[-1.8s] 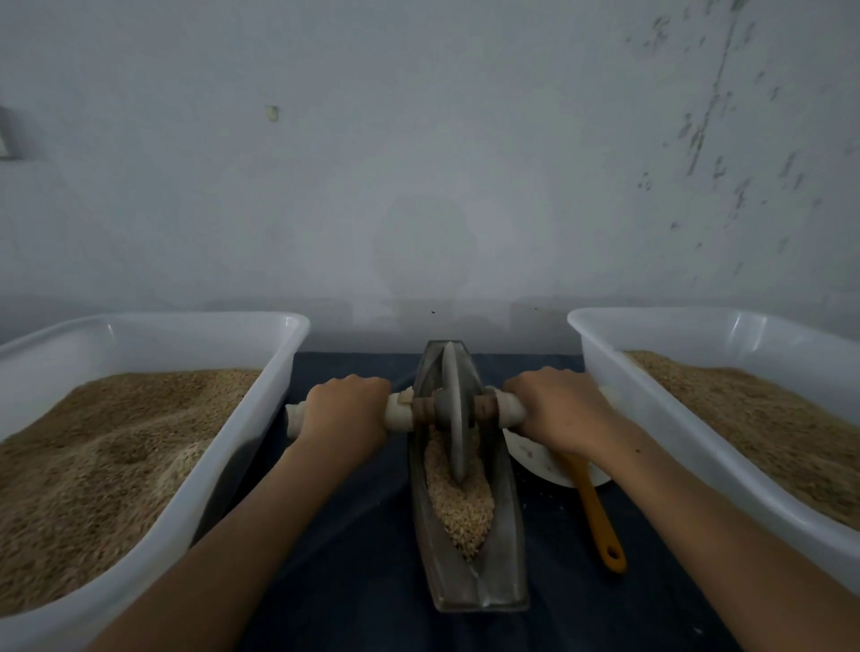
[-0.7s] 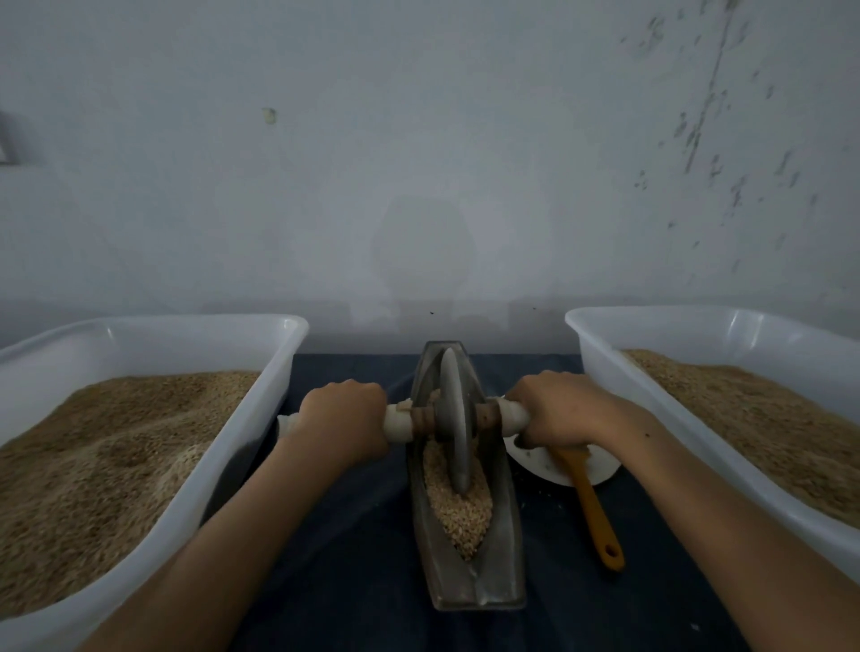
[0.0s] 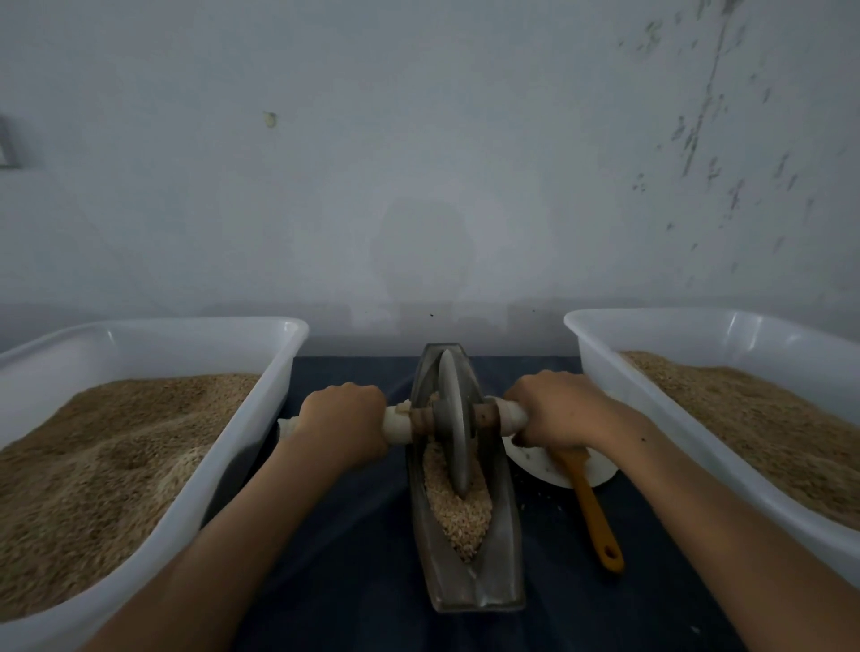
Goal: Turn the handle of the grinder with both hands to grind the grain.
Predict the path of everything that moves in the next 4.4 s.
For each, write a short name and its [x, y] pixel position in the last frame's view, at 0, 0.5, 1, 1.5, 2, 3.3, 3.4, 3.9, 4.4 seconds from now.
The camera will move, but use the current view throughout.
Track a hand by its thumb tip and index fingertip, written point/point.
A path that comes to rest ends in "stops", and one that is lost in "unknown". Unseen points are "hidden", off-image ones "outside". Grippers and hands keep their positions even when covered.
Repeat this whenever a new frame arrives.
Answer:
left hand: [379, 434]/[374, 416] [385, 413]/[380, 407] [380, 440]/[373, 415] [380, 430]/[374, 412] [384, 413]/[379, 408] [381, 434]/[375, 417] [381, 425]/[376, 416] [379, 445]/[374, 418] [385, 415]/[380, 404]
right hand: [512, 434]/[508, 425] [504, 402]/[510, 404] [514, 446]/[507, 425] [509, 436]/[508, 424] [503, 405]/[511, 410] [511, 433]/[512, 425] [507, 410]/[511, 414] [517, 452]/[510, 431] [510, 431]/[511, 426]

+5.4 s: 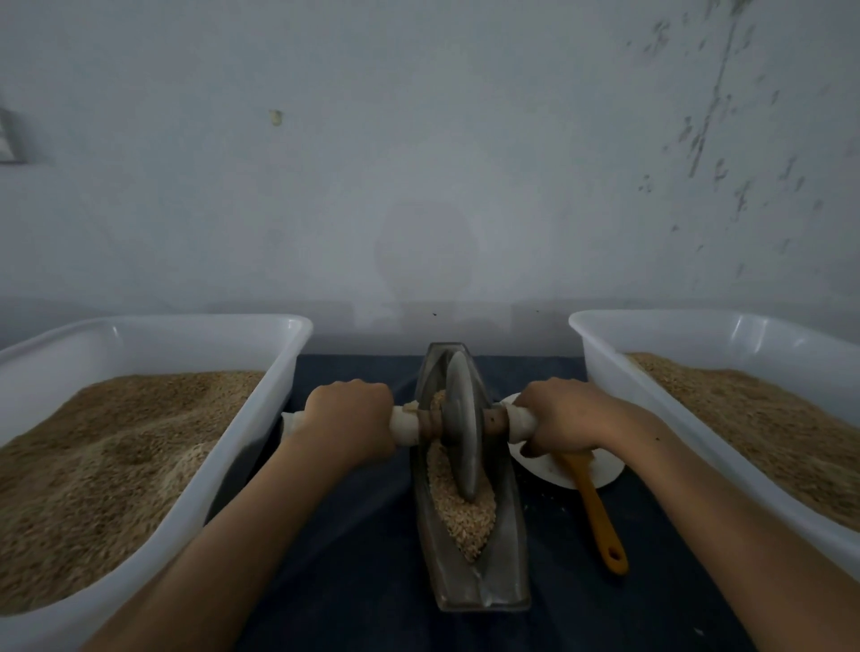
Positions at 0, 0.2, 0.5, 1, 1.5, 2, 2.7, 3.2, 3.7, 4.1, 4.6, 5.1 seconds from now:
left hand: [385, 432]/[377, 413] [386, 407]/[383, 397] [387, 415]/[382, 403] [389, 403]/[388, 396] [384, 431]/[381, 412] [385, 428]/[380, 412] [389, 421]/[383, 407] [387, 412]/[382, 404] [386, 438]/[379, 414] [387, 411]/[383, 401] [385, 415]/[383, 400] [381, 446]/[378, 419]
right hand: [519, 450]/[511, 429] [511, 408]/[513, 412] [516, 437]/[514, 428] [514, 410]/[512, 414] [519, 444]/[514, 429] [521, 440]/[515, 428] [520, 445]/[518, 431] [511, 406]/[512, 409] [523, 449]/[514, 432] [513, 420]/[516, 422] [517, 422]/[518, 424] [524, 444]/[520, 426]

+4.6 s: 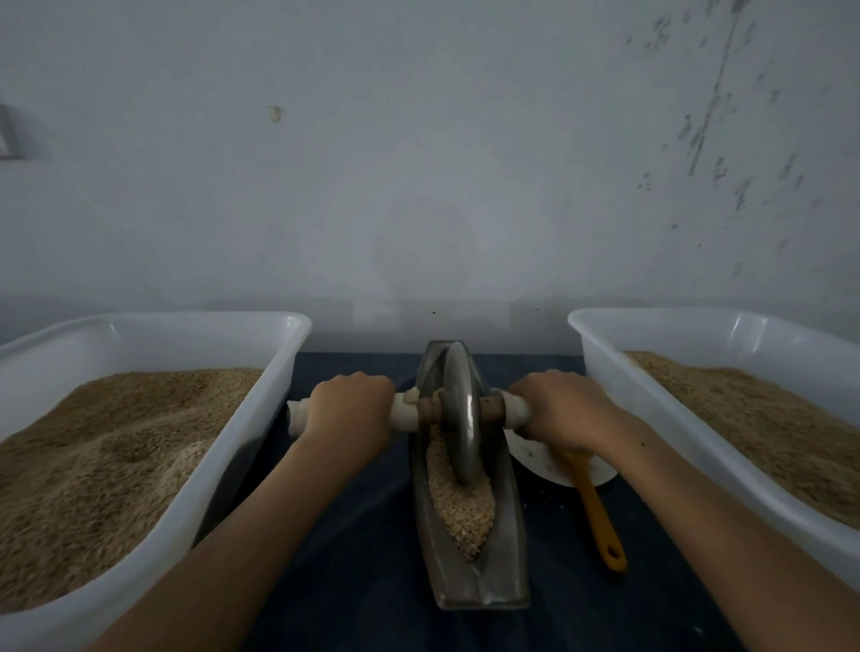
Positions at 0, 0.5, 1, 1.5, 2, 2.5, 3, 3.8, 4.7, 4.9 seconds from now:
left hand: [384, 413]/[382, 399] [379, 444]/[376, 418] [382, 414]/[380, 400] [388, 404]/[385, 392] [381, 435]/[375, 414] [383, 408]/[380, 400] [388, 406]/[384, 400] [388, 406]/[383, 396] [385, 411]/[382, 403] [384, 430]/[377, 409]
right hand: [516, 421]/[517, 423] [523, 443]/[518, 424] [519, 420]/[519, 420] [518, 416]/[518, 420] [521, 450]/[514, 432] [509, 417]/[515, 420] [503, 417]/[513, 418] [509, 409]/[514, 412] [507, 415]/[513, 414] [520, 451]/[516, 432]

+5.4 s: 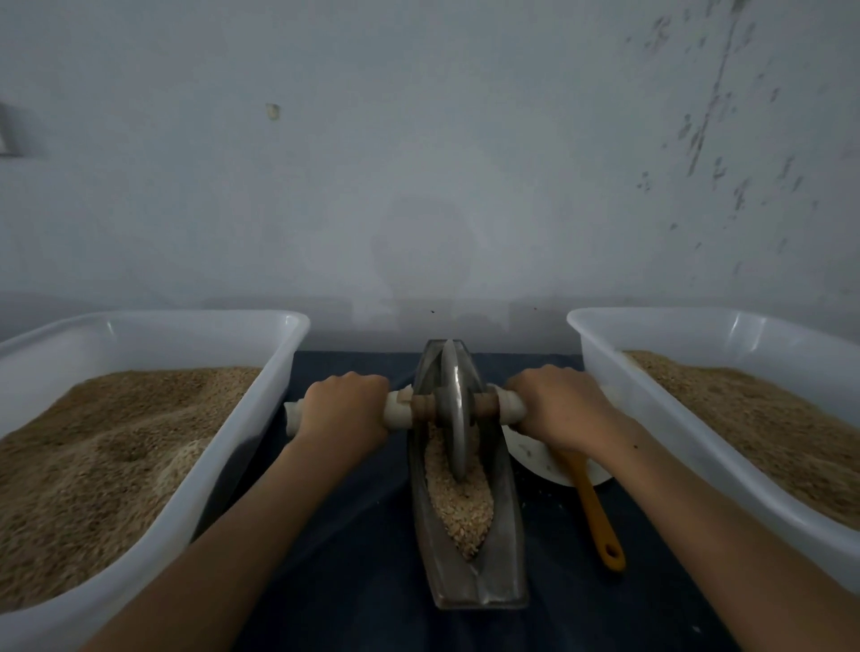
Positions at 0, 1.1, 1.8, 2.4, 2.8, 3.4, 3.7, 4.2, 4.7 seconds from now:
left hand: [386, 407]/[381, 400] [382, 429]/[377, 406] [379, 428]/[378, 406] [381, 442]/[374, 416] [384, 411]/[380, 399] [384, 421]/[379, 403] [385, 413]/[380, 403] [384, 429]/[379, 410] [381, 432]/[376, 411]
right hand: [508, 409]/[513, 414] [521, 453]/[518, 430] [523, 455]/[520, 432] [516, 441]/[514, 422] [511, 422]/[515, 420] [518, 447]/[515, 429] [506, 404]/[511, 409] [516, 431]/[515, 423] [521, 435]/[515, 422]

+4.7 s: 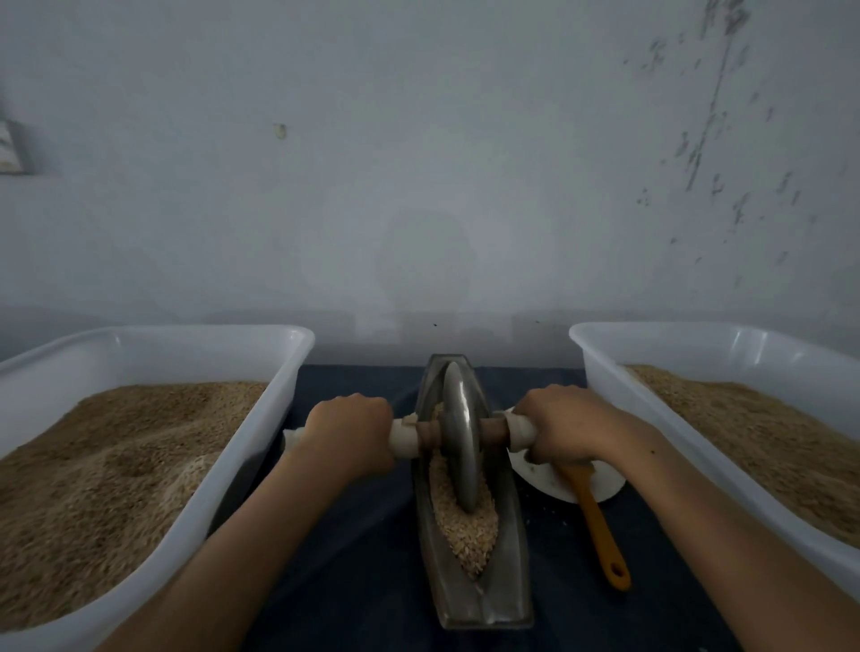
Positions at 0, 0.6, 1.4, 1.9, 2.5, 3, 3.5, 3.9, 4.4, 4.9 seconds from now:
left hand: [385, 447]/[380, 426] [394, 424]/[390, 411] [386, 439]/[384, 422] [392, 420]/[389, 408] [388, 439]/[384, 421] [384, 456]/[381, 432] [393, 414]/[390, 402] [388, 439]/[382, 422] [388, 444]/[384, 425] [392, 429]/[387, 418]
right hand: [525, 451]/[519, 438] [517, 430]/[520, 432] [520, 434]/[513, 431] [520, 422]/[517, 426] [525, 445]/[521, 440] [523, 453]/[516, 438] [511, 435]/[518, 435] [522, 466]/[518, 443] [518, 451]/[515, 435] [514, 418]/[515, 423]

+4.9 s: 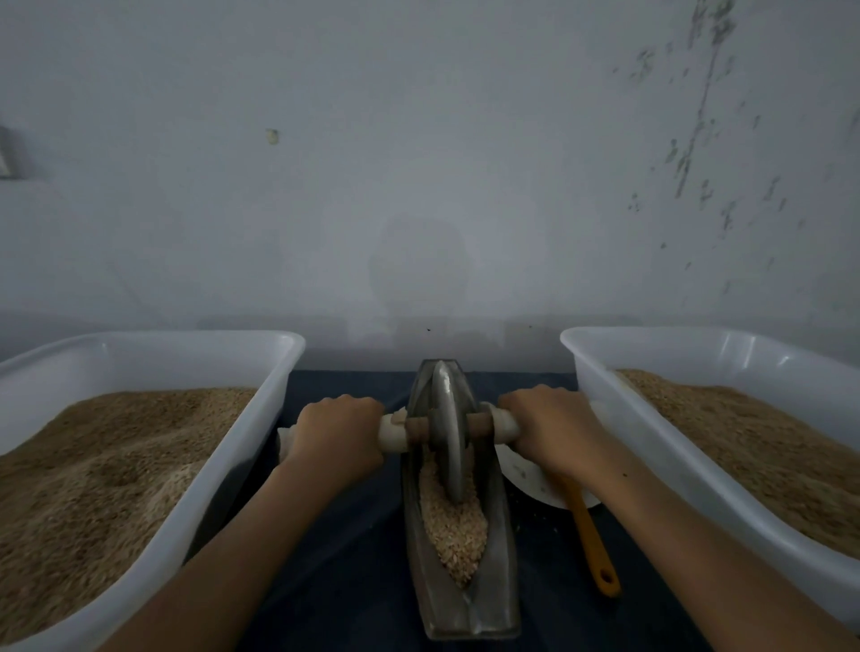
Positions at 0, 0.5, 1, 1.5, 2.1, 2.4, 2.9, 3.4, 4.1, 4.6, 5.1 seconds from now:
left hand: [382, 435]/[377, 424] [376, 455]/[372, 435] [375, 452]/[368, 432] [380, 433]/[376, 421] [380, 455]/[375, 433] [380, 441]/[376, 426] [382, 443]/[378, 429] [377, 457]/[373, 437] [376, 456]/[371, 434] [386, 421]/[379, 405] [376, 443]/[372, 426]
right hand: [504, 423]/[505, 428] [510, 452]/[506, 444] [510, 459]/[509, 448] [504, 426]/[509, 430] [510, 456]/[509, 443] [499, 427]/[505, 431] [502, 430]/[508, 432] [507, 456]/[505, 443] [507, 453]/[508, 442] [499, 432]/[504, 432] [506, 458]/[508, 446]

